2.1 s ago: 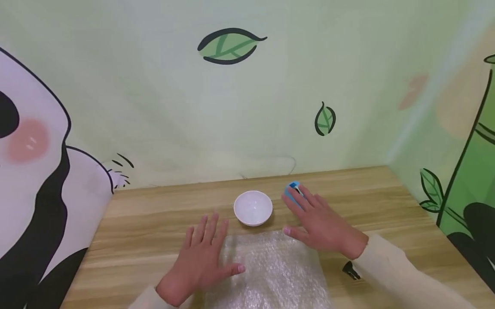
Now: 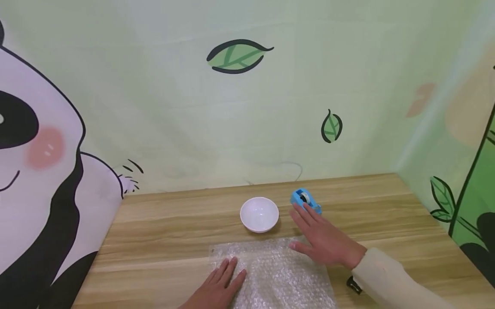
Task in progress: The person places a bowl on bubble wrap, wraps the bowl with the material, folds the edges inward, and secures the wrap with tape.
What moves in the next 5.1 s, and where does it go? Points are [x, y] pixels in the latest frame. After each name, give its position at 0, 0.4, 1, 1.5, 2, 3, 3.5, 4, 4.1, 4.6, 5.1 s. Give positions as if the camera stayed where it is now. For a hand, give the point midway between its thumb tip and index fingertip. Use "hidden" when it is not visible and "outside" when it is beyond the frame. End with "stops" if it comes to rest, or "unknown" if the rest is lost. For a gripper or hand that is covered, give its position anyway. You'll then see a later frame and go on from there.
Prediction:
small white bowl: [259, 215] [259, 215] [259, 215] [259, 215] [257, 214] [259, 203] [262, 197] [262, 199] [263, 201] [265, 221] [267, 247]
right hand: [285, 221] [280, 215] [260, 210] [254, 208] [253, 209] [254, 199] [258, 194] [258, 196] [259, 198] [261, 214] [262, 239]

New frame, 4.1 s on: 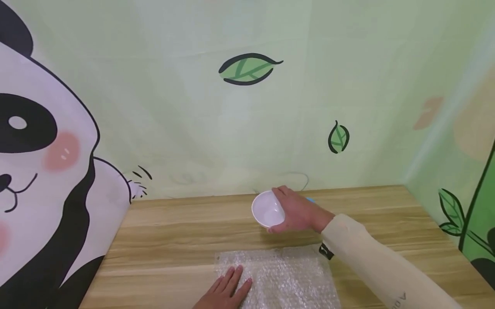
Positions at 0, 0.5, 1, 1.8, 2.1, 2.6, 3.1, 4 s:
small white bowl: [269, 209] [271, 229] [274, 256] [277, 281] [277, 282] [277, 284] [278, 288] [280, 291]
right hand: [265, 206] [267, 222] [268, 247] [269, 270] [269, 271] [269, 274] [270, 276] [273, 279]

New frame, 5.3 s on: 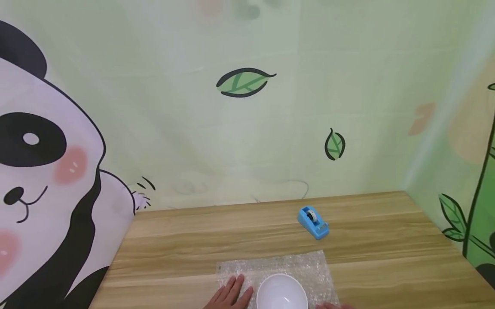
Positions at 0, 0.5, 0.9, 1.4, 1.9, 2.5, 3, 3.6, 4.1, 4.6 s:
left hand: [251, 293] [249, 290] [250, 274] [281, 275] [299, 284] [285, 277] [275, 276] stops

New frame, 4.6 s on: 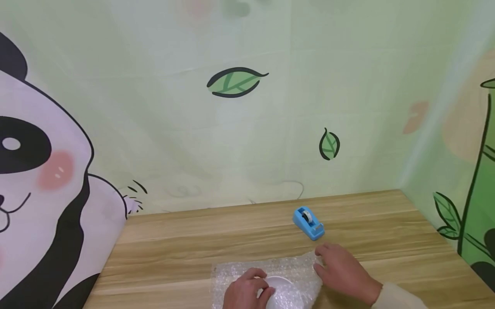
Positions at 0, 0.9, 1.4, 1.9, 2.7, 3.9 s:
clear bubble wrap sheet: [271, 288] [270, 286] [264, 286] [259, 282] [262, 287] [255, 286]
left hand: [267, 280] [270, 280] [267, 269] [266, 278] [266, 276] [210, 255]

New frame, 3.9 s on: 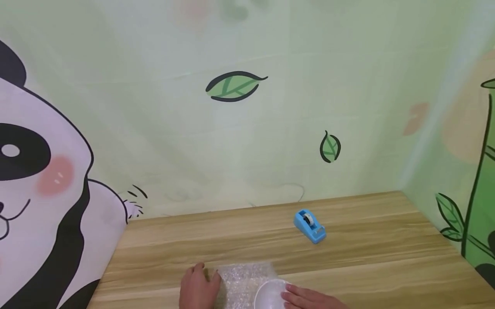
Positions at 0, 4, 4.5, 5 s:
clear bubble wrap sheet: [257, 291] [271, 291] stops

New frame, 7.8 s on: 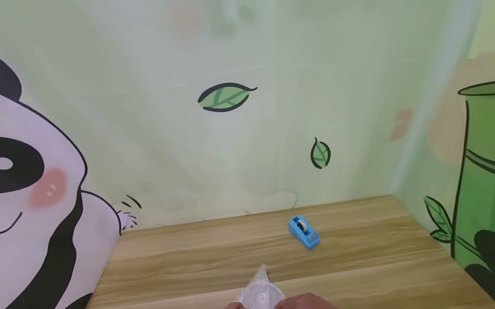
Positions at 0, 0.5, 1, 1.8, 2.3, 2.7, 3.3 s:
right hand: outside outside [276, 307] [298, 259] [308, 229] [302, 225] [300, 222]

